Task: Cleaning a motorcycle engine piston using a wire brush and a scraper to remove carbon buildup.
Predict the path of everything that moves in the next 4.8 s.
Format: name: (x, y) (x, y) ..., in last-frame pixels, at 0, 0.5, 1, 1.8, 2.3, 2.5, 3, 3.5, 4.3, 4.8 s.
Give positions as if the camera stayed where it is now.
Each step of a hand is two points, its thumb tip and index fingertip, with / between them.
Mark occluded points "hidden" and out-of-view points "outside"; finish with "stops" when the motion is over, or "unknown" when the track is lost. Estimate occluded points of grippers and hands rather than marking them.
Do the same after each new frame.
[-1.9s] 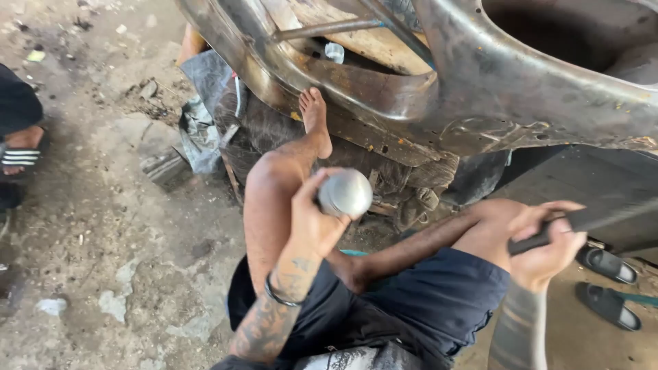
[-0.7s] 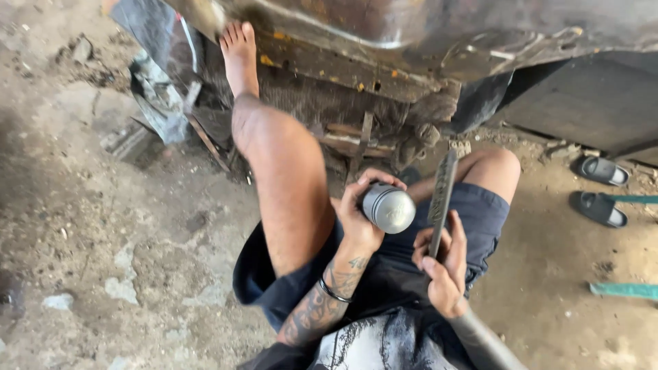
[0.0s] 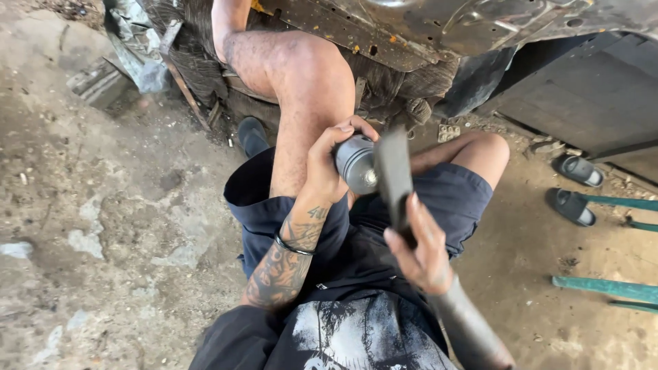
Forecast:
metal engine piston: (358, 163) (350, 162) (347, 171) (348, 163) (355, 162) (352, 165) (354, 173) (363, 162) (375, 164) (365, 159)
wire brush: (396, 185) (407, 225) (377, 181) (386, 193) (385, 141) (386, 174) (365, 151) (412, 232) (412, 219) (398, 229)
left hand: (351, 134)/(372, 140) (338, 127)/(361, 134) (346, 132)/(369, 144) (341, 129)/(361, 137) (346, 130)/(362, 134) (345, 130)/(363, 135) (346, 134)/(362, 142) (348, 129)/(373, 132) (362, 134)/(382, 141) (350, 128)/(374, 132)
right hand: (390, 234)/(412, 198) (401, 262)/(416, 234) (386, 228)/(393, 193) (392, 233)/(399, 200) (390, 200)/(401, 158) (393, 221)/(401, 186) (380, 205)/(388, 166) (407, 265)/(420, 239) (409, 254)/(424, 230) (393, 258)/(405, 235)

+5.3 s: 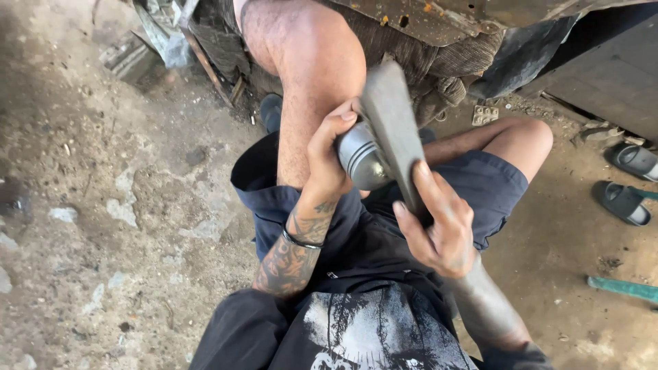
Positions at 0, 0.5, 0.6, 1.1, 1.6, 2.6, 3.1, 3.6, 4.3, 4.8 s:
metal engine piston: (363, 156) (370, 156) (364, 157) (368, 159) (354, 156) (368, 157) (364, 157) (376, 160) (368, 158) (382, 155)
wire brush: (397, 139) (414, 208) (400, 173) (427, 224) (390, 168) (418, 223) (403, 183) (426, 122) (407, 154) (420, 144)
left hand: (351, 119)/(366, 120) (356, 121)/(382, 125) (356, 123)/(377, 121) (350, 124)/(378, 130) (354, 123)/(379, 126) (349, 121)/(378, 125) (352, 124)/(378, 128) (355, 129)/(379, 130) (353, 126)/(377, 127) (369, 126)/(395, 126)
right hand: (400, 204)/(417, 162) (416, 245)/(426, 219) (406, 221)/(414, 188) (423, 261)/(436, 236) (398, 219)/(409, 185) (410, 266)/(427, 234) (401, 232)/(418, 199) (418, 186)/(441, 147) (405, 210)/(422, 174) (411, 201)/(432, 166)

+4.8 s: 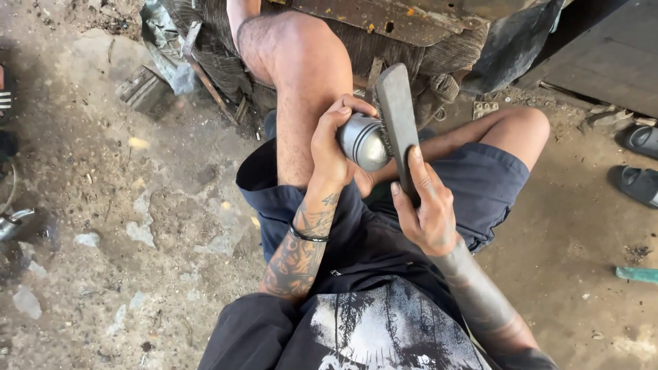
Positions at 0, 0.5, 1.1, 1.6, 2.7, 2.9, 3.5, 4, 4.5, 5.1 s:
metal engine piston: (365, 142) (367, 139) (350, 137) (361, 143) (347, 146) (353, 149) (365, 152) stops
wire brush: (400, 128) (408, 135) (383, 170) (406, 152) (468, 146) (450, 174) (419, 192) (421, 189) (426, 185) (400, 201)
left hand: (349, 115)/(374, 114) (346, 110)/(369, 114) (340, 112)/(365, 115) (345, 112)/(367, 116) (332, 112)/(354, 119) (338, 114)/(362, 121) (352, 119)/(377, 124) stops
right hand: (399, 185)/(413, 147) (404, 188)/(421, 150) (392, 216)/(397, 184) (407, 199)/(417, 164) (457, 192)/(463, 144) (454, 218)/(432, 178) (417, 231)/(434, 190) (422, 226)/(437, 192) (423, 222)/(439, 187) (410, 236)/(420, 206)

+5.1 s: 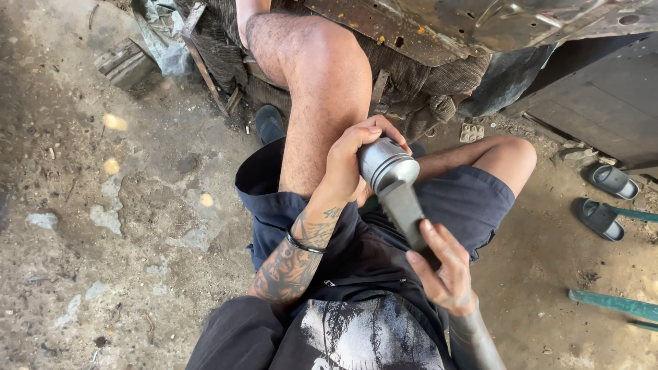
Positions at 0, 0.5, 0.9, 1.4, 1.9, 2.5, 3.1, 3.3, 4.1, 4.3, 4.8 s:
wire brush: (407, 219) (415, 220) (433, 210) (433, 208) (427, 208) (426, 209) (412, 212) (426, 203) (422, 213) (408, 222) (402, 222)
right hand: (413, 254)/(428, 227) (421, 257)/(432, 228) (424, 247)/(449, 219) (425, 246)/(453, 221) (422, 247)/(443, 212) (420, 247)/(445, 230) (407, 252)/(436, 235) (422, 243)/(444, 211) (418, 249)/(438, 222) (408, 252)/(425, 228) (405, 255)/(420, 228)

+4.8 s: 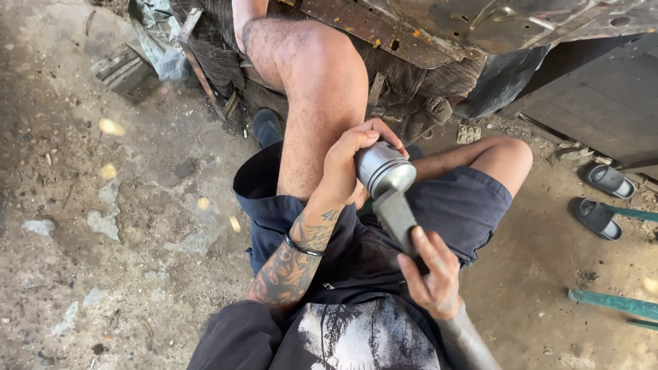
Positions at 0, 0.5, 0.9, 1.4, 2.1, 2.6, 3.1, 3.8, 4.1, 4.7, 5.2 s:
wire brush: (400, 225) (402, 224) (406, 192) (421, 205) (422, 208) (405, 219) (398, 202) (421, 193) (426, 198) (413, 212) (418, 212)
right hand: (403, 258)/(418, 231) (406, 258)/(424, 234) (406, 229)/(420, 199) (419, 236)/(435, 207) (420, 239)/(433, 211) (410, 246)/(420, 219) (404, 232)/(415, 203) (421, 230)/(438, 199) (423, 229)/(438, 198) (416, 241)/(431, 217) (416, 241)/(435, 216)

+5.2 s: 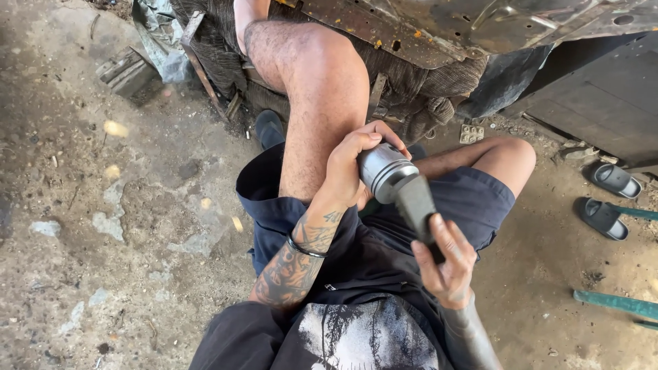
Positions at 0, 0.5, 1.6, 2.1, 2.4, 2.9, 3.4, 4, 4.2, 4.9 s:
wire brush: (419, 214) (422, 211) (427, 208) (421, 215) (403, 227) (406, 226) (412, 218) (421, 212) (411, 221) (403, 224)
right hand: (418, 243)/(437, 217) (419, 244)/(441, 218) (422, 246)/(449, 219) (415, 248)/(446, 229) (405, 256)/(420, 228) (408, 259)/(421, 226) (415, 253)/(431, 221) (419, 247)/(438, 215) (415, 254)/(432, 219) (407, 257)/(418, 227)

